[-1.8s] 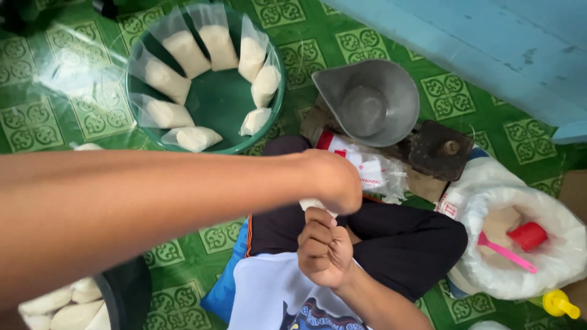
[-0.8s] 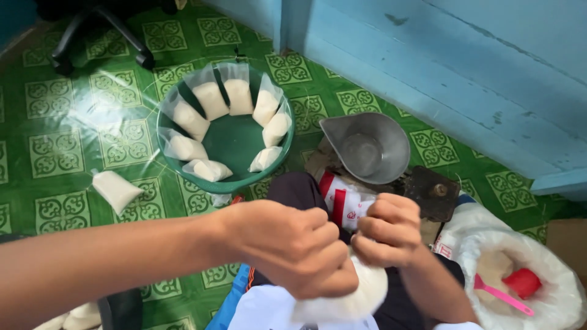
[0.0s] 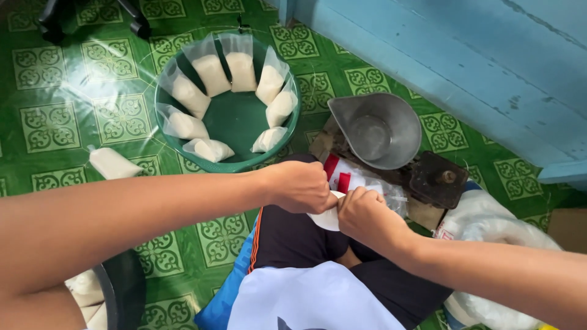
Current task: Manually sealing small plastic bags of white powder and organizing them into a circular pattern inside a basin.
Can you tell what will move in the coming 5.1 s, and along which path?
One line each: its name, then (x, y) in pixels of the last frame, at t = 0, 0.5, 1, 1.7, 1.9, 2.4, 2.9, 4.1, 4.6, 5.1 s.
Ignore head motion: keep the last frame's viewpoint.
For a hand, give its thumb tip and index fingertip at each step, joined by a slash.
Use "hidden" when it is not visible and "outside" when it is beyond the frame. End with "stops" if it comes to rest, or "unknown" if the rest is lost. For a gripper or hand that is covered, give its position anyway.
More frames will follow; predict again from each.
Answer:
small clear plastic bag of white powder: (327, 215) (333, 237) (343, 200) (312, 183) (317, 175) (402, 199) (388, 291) (307, 184) stops
left hand: (319, 192)/(313, 196) (327, 209)/(310, 213) (327, 200)/(318, 207) (309, 179)/(303, 177) (324, 162)/(314, 170) (378, 235)/(370, 224) (348, 267)/(336, 270) (298, 180)/(291, 189) (302, 176)/(292, 188) (303, 177)/(292, 190)
right hand: (360, 206)/(363, 213) (356, 232)/(366, 234) (351, 202)/(361, 213) (320, 186)/(321, 188) (320, 182)/(326, 182) (355, 201)/(365, 220) (377, 239)/(382, 229) (316, 180)/(323, 196) (307, 179)/(317, 195) (307, 180)/(319, 197)

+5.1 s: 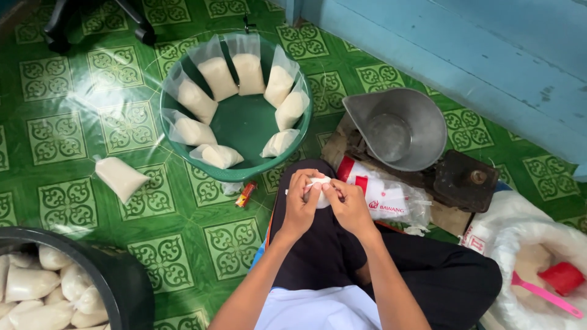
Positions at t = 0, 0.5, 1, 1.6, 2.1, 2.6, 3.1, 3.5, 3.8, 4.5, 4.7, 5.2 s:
left hand: (319, 182)/(308, 197) (317, 183)/(307, 198) (305, 181)/(308, 198) (309, 178)/(307, 195) (320, 185)/(315, 188) (313, 182)/(317, 186) (316, 182)/(312, 182) (321, 182)/(322, 186) (321, 182)/(318, 182) (317, 180)/(305, 167) (324, 191)/(305, 169) (323, 188)/(306, 171)
right hand: (324, 185)/(337, 204) (324, 186)/(335, 204) (329, 185)/(336, 203) (337, 183)/(341, 198) (329, 187)/(323, 189) (331, 188)/(323, 184) (327, 185)/(331, 175) (327, 183)/(321, 178) (319, 190)/(319, 178) (332, 179)/(322, 187) (332, 182)/(324, 187) (327, 186)/(325, 184)

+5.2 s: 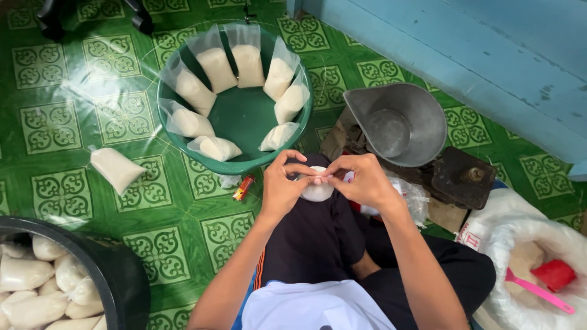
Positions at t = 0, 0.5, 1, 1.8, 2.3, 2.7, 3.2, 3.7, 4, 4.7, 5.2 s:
left hand: (322, 181)/(306, 163) (318, 174)/(319, 170) (321, 178)/(318, 177) (314, 176)/(314, 183) (301, 179)/(316, 177) (298, 170)/(313, 168) (318, 183)/(321, 175) (322, 188)/(317, 181) (330, 188)/(322, 182) (316, 181)/(311, 187) (321, 202)/(319, 185)
right hand: (327, 178)/(324, 176) (328, 175)/(330, 186) (326, 178)/(331, 190) (325, 180)/(328, 191) (323, 181)/(328, 188) (323, 191)/(331, 197) (329, 185)/(329, 183) (326, 189)/(334, 191) (337, 180)/(343, 183) (330, 199)/(335, 206) (334, 200)/(334, 202)

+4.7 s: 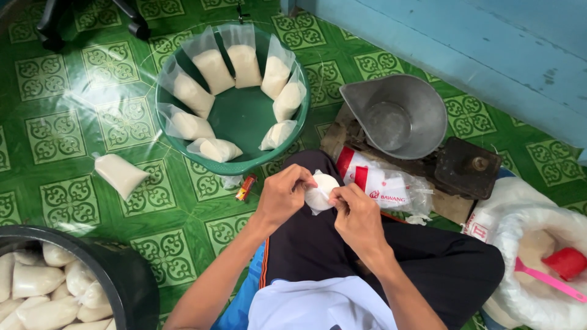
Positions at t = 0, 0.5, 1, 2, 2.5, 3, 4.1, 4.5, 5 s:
left hand: (314, 179)/(309, 186) (319, 200)/(316, 183) (317, 185)/(314, 190) (310, 177)/(312, 188) (315, 181)/(308, 186) (318, 191)/(313, 187) (301, 184)/(312, 190) (310, 178)/(309, 190) (301, 180)/(299, 191)
right hand: (329, 197)/(334, 204) (333, 197)/(333, 199) (325, 196)/(330, 197) (321, 199)/(328, 202) (323, 195)/(326, 195) (323, 202)/(325, 193) (326, 188)/(329, 193) (333, 186)/(334, 189) (318, 201)/(324, 180)

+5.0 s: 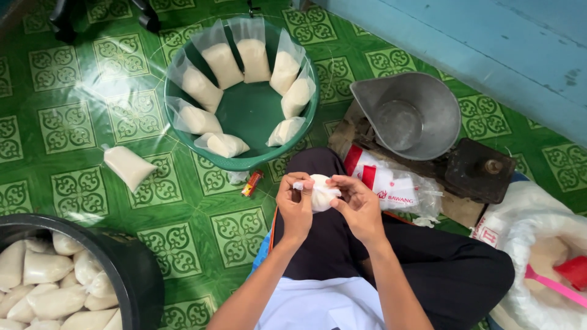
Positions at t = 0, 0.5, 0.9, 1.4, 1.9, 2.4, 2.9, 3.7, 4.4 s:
small clear plastic bag of white powder: (321, 192) (327, 195) (327, 186) (326, 191) (326, 192) (330, 184) (330, 190) stops
left hand: (308, 178)/(306, 189) (323, 185)/(319, 192) (329, 191)/(325, 198) (313, 174)/(313, 186) (307, 175)/(307, 185) (320, 176)/(318, 188) (336, 182)/(326, 180) (332, 189)/(325, 183) (328, 186)/(316, 169)
right hand: (326, 200)/(332, 179) (329, 184)/(329, 188) (339, 174)/(338, 182) (340, 177)/(339, 188) (347, 177)/(348, 187) (349, 171)/(348, 179) (338, 176)/(347, 177) (336, 174)/(334, 181) (337, 183)/(335, 189)

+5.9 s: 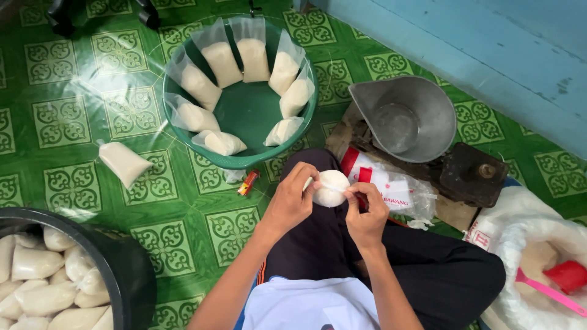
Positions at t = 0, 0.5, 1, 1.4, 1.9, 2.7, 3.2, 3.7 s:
small clear plastic bag of white powder: (330, 189) (327, 193) (323, 193) (328, 192) (412, 153) (385, 143) (410, 157) (405, 184)
left hand: (320, 181)/(316, 185) (325, 189)/(319, 192) (326, 225)/(321, 171) (342, 211)/(330, 173) (381, 244)/(355, 199) (379, 171)/(371, 124) (425, 199)/(395, 151) (394, 268)/(372, 140)
right hand: (346, 189)/(351, 192) (330, 194)/(337, 199) (333, 195)/(339, 199) (333, 214)/(302, 225) (456, 168)/(378, 102) outside/(497, 133) (406, 218)/(401, 146) (420, 239)/(387, 175)

